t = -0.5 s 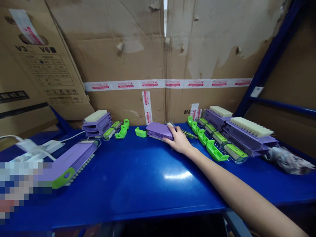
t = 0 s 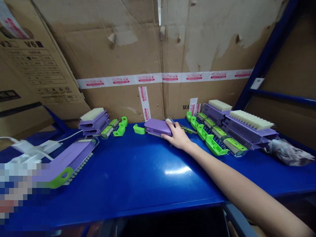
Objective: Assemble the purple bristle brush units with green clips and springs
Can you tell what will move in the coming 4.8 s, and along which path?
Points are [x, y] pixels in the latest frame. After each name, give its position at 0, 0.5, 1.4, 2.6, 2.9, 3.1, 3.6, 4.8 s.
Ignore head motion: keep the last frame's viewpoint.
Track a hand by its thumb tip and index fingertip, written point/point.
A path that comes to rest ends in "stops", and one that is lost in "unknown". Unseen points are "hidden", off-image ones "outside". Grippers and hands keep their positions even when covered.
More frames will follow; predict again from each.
green plastic clip: [139, 130] [139, 130] [139, 130] [117, 147] [112, 145] [114, 141] [116, 139] [112, 140]
right hand: [162, 134]/[166, 122] [163, 135]/[166, 122] [163, 134]/[166, 122] [163, 135]/[166, 122] [163, 135]/[166, 122] [163, 135]/[166, 123] [162, 136]/[166, 122] [162, 139]/[157, 121]

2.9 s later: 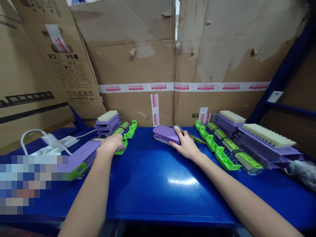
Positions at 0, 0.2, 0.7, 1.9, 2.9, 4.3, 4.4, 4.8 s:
purple bristle brush body: [166, 134] [166, 134] [166, 135] [163, 137] [157, 138] [158, 113] [140, 108] [93, 141]
assembled purple brush with green end: [83, 158] [83, 158] [83, 158] [83, 158] [86, 156] [159, 153] stops
left hand: [122, 151]/[121, 145] [124, 147]/[122, 142] [129, 142]/[123, 135] [162, 145]/[163, 127] [95, 151]/[90, 145] [159, 115]/[153, 109] [143, 111]/[139, 106] [101, 139]/[83, 135]
right hand: [170, 141]/[174, 129] [170, 141]/[174, 130] [170, 143]/[174, 129] [169, 146]/[166, 128] [166, 148]/[163, 129] [167, 138]/[177, 118] [167, 139]/[176, 118] [173, 135]/[178, 120]

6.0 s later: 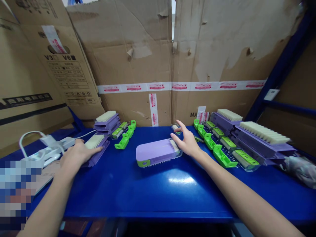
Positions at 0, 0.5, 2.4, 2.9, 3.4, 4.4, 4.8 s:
purple bristle brush body: [96, 147] [95, 147] hidden [88, 151] [96, 148] [91, 154] [96, 147]

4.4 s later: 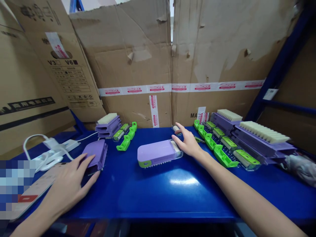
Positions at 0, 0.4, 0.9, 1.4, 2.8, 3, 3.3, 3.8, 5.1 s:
purple bristle brush body: [94, 155] [99, 149] [101, 145] [101, 145] [100, 148] [99, 149] [101, 148] stops
assembled purple brush with green end: [159, 153] [159, 153] [159, 153] [159, 153] [159, 153] [159, 153] [159, 153] [159, 153] [152, 134]
left hand: [95, 173]/[94, 155] [103, 162]/[99, 148] [100, 157]/[95, 145] [105, 135]/[87, 130] [112, 134]/[96, 123] [110, 136]/[96, 125] [112, 135]/[96, 124] [121, 128]/[105, 115] [165, 137]/[157, 127]
right hand: [173, 136]/[174, 123] [173, 136]/[174, 124] [173, 136]/[174, 124] [174, 136]/[174, 124] [173, 136]/[174, 124] [173, 136]/[174, 124] [174, 136]/[174, 124] [173, 136]/[173, 124] [185, 136]/[179, 130]

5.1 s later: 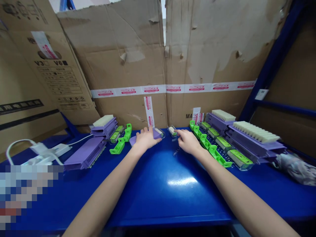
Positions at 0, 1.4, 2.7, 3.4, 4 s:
small clear brush insert: [172, 132] [171, 142] [105, 156] [109, 148] [110, 145]
left hand: [160, 139]/[152, 129] [172, 147]/[167, 146] [106, 158]/[100, 162] [108, 150]/[104, 154] [109, 153]/[112, 148]

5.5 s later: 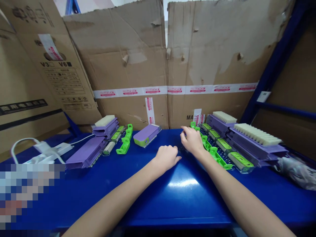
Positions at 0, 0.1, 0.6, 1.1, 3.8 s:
clear plastic comb: [179, 151] [179, 150] [121, 140] [142, 141] hidden
small green label card: hidden hidden [131, 141] [156, 150] [172, 147]
left hand: [179, 157]/[174, 153] [175, 155]/[172, 153] [112, 145]/[109, 143] [135, 137]/[133, 136] unknown
right hand: [183, 132]/[181, 128] [183, 132]/[180, 128] [182, 133]/[180, 129] [173, 131]/[169, 132] [171, 146]/[171, 143]

